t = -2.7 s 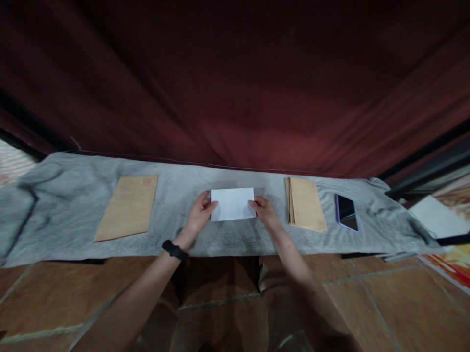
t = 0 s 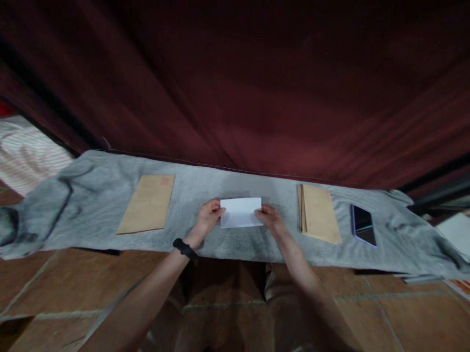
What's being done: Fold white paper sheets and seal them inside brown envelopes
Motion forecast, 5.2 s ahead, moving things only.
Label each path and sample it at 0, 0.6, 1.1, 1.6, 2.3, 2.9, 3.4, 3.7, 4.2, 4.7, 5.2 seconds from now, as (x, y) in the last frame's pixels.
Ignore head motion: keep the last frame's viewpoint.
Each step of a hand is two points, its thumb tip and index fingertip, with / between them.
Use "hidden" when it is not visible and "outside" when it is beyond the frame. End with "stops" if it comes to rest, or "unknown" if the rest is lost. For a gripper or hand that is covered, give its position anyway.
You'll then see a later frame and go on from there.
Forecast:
left hand: (229, 209)/(224, 209) (223, 212)/(224, 201) (244, 221)/(237, 205) (236, 223)/(234, 208) (234, 224)/(234, 209) (228, 221)/(226, 207) (224, 214)/(227, 201) (223, 213)/(225, 201) (224, 212)/(226, 206) (223, 204)/(223, 204) (220, 224)/(231, 221)
right hand: (255, 212)/(255, 215) (240, 216)/(238, 205) (239, 222)/(236, 207) (245, 221)/(245, 208) (240, 220)/(239, 207) (242, 223)/(242, 209) (247, 218)/(248, 205) (247, 218)/(248, 205) (247, 218)/(248, 202) (255, 206)/(251, 204) (259, 223)/(249, 221)

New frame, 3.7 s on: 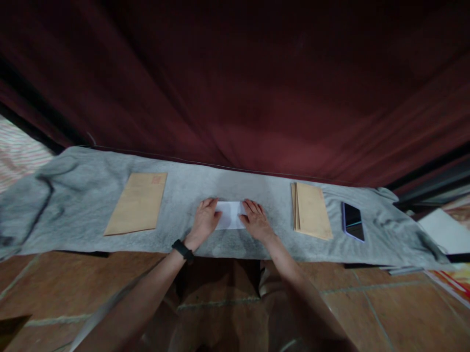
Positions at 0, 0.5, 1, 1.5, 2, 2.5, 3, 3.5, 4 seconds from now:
folded white paper: (231, 215) (231, 216) (231, 212) (232, 214) (232, 213) (231, 213) (236, 206) (241, 202) (240, 203)
brown envelope: (138, 202) (138, 202) (138, 202) (138, 202) (138, 202) (138, 202) (138, 202) (139, 200) (145, 185)
left hand: (217, 212)/(220, 200) (218, 211)/(220, 204) (216, 202)/(217, 203) (214, 223)/(225, 219) (223, 228)/(230, 213) (223, 229)/(226, 211) (217, 213)/(224, 209) (156, 198)/(143, 195) (132, 190)/(122, 193)
right hand: (241, 216)/(242, 203) (242, 217)/(243, 200) (249, 204)/(245, 203) (253, 221)/(243, 220) (231, 217)/(231, 205) (235, 218)/(238, 204) (259, 213)/(255, 199) (253, 209)/(253, 210) (258, 202)/(260, 197)

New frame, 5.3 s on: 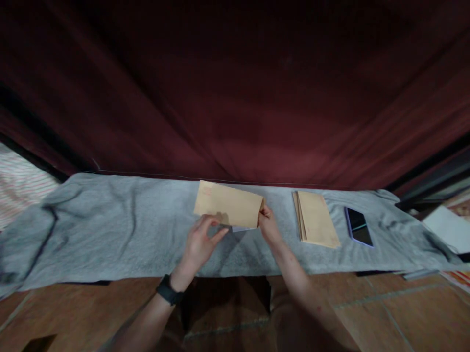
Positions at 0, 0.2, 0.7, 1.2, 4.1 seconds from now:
brown envelope: (228, 204) (221, 227) (223, 227) (227, 223) (232, 238)
left hand: (228, 231)/(222, 224) (227, 248)/(227, 214) (222, 242)/(229, 214) (221, 241)/(226, 210) (227, 250)/(237, 221)
right hand: (250, 210)/(247, 208) (247, 222)/(243, 219) (247, 221)/(244, 216) (265, 208)/(262, 204) (256, 245)/(253, 242)

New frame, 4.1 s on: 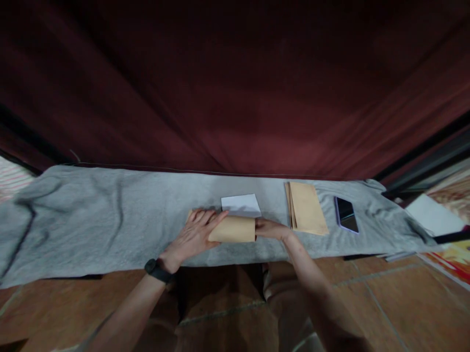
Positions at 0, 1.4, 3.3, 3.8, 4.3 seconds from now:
folded white paper: (241, 206) (244, 194) (247, 202) hidden hidden
brown envelope: (222, 229) (194, 211) (214, 214) (220, 205) (219, 200)
left hand: (218, 241)/(227, 212) (197, 224)/(192, 195) (214, 229)/(213, 199) (218, 225)/(211, 195) (226, 217)/(222, 216)
right hand: (247, 235)/(244, 233) (258, 197)/(257, 197) (241, 212)/(246, 197) unknown

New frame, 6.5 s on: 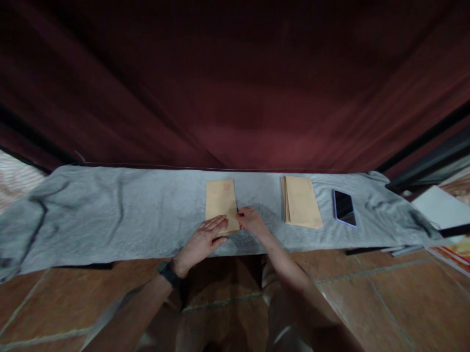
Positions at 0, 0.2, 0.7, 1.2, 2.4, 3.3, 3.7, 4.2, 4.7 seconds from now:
left hand: (228, 240)/(229, 225) (225, 239)/(225, 226) (222, 233)/(223, 226) (216, 230)/(223, 223) (229, 212)/(229, 198) (226, 225)/(230, 213) (225, 243)/(224, 224) (221, 243)/(218, 222) (217, 238)/(211, 222)
right hand: (237, 217)/(236, 220) (238, 218)/(237, 218) (234, 225)/(234, 226) (220, 233)/(215, 224) (223, 244)/(227, 223) (226, 240)/(227, 224) (229, 237)/(226, 220) (226, 242)/(227, 222) (228, 235)/(233, 216)

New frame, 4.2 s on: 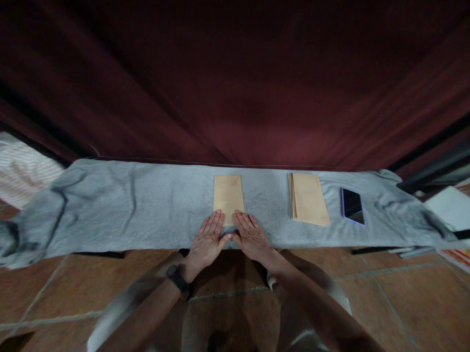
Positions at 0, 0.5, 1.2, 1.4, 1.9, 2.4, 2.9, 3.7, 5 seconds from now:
brown envelope: (228, 199) (228, 200) (228, 198) (230, 193) (228, 187) (225, 199) stops
left hand: (228, 236)/(225, 216) (224, 232)/(218, 216) (221, 218)/(210, 200) (228, 214)/(221, 198) (236, 215)/(233, 209) (228, 222)/(221, 217) (213, 214)/(209, 216) (234, 186)/(236, 178) (240, 242)/(242, 225)
right hand: (232, 236)/(233, 216) (235, 229)/(239, 211) (224, 233)/(226, 217) (234, 221)/(232, 206) (239, 204)/(237, 204) (248, 207)/(247, 201) (226, 228)/(225, 211) (228, 224)/(226, 211) (227, 215)/(221, 210)

